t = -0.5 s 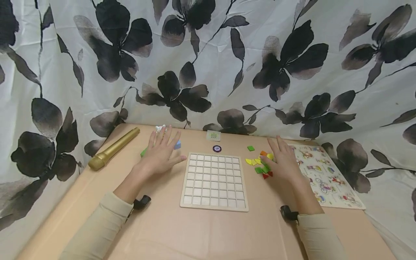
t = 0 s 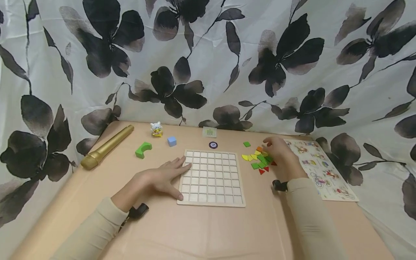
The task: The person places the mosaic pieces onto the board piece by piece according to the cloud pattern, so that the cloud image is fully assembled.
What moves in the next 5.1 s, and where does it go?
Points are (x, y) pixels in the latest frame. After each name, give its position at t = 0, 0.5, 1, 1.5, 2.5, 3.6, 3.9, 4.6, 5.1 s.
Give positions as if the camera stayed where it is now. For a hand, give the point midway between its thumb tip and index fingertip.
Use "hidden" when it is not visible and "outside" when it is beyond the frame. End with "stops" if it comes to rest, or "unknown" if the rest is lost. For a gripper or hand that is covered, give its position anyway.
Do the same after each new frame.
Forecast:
yellow mosaic piece: (265, 153) (265, 150) (216, 149) (204, 159) stops
orange square mosaic piece: (259, 149) (259, 149) (259, 149) (259, 149) (259, 149) (244, 133) (220, 144) (212, 158) (212, 158)
right hand: (261, 145) (266, 150) (218, 148) (204, 160) (254, 137) (243, 133) (221, 144) (210, 159) (222, 144)

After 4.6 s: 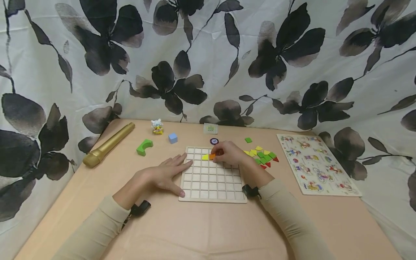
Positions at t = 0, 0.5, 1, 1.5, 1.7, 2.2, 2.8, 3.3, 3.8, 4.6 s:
yellow mosaic piece: (259, 148) (259, 148) (259, 148) (258, 148) (253, 144) (224, 150) (219, 158) stops
right hand: (211, 158) (222, 143) (256, 143) (257, 147) (253, 143) (224, 149) (215, 156) (218, 154) (245, 141) (253, 150)

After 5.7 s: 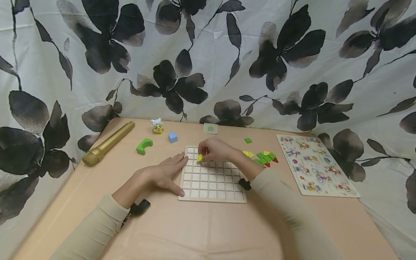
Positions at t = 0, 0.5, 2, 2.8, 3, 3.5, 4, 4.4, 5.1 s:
green square mosaic piece: (261, 155) (261, 155) (260, 154) (251, 145) (237, 146) (209, 159) (204, 161) stops
right hand: (200, 159) (197, 165) (258, 155) (248, 150) (235, 146) (209, 159) (203, 163) (204, 160) (241, 131)

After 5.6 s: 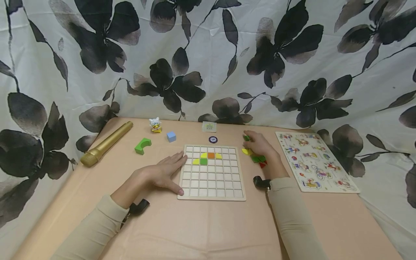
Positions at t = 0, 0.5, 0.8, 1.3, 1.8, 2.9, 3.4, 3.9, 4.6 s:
green square mosaic piece: (246, 138) (248, 142) (246, 142) (219, 152) (212, 160) stops
green square mosaic piece: (255, 160) (255, 160) (255, 160) (255, 160) (255, 160) (255, 160) (254, 159) (251, 157) (226, 152)
right hand: (244, 136) (246, 143) (245, 141) (220, 152) (212, 162) (250, 149) (253, 160) (251, 156) (226, 153)

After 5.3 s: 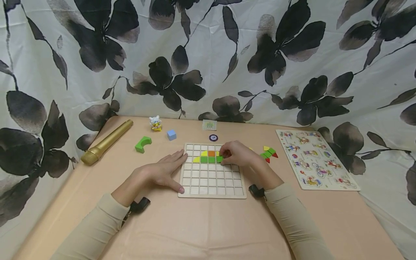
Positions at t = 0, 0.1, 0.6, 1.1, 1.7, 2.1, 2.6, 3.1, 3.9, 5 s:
yellow mosaic piece: hidden hidden hidden (244, 149) (248, 148) (237, 148) (227, 158) stops
right hand: (219, 161) (219, 161) (230, 144) (243, 146) (246, 149) (237, 147) (225, 160) (224, 162) (223, 162) (258, 141)

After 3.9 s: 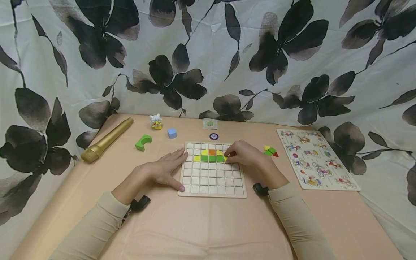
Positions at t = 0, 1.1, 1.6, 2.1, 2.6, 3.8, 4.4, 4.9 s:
yellow mosaic piece: (266, 147) (266, 147) (266, 147) (256, 141) (221, 150) (195, 164) stops
right hand: (223, 161) (258, 140) (264, 147) (255, 141) (220, 151) (194, 169) (197, 164) (226, 140)

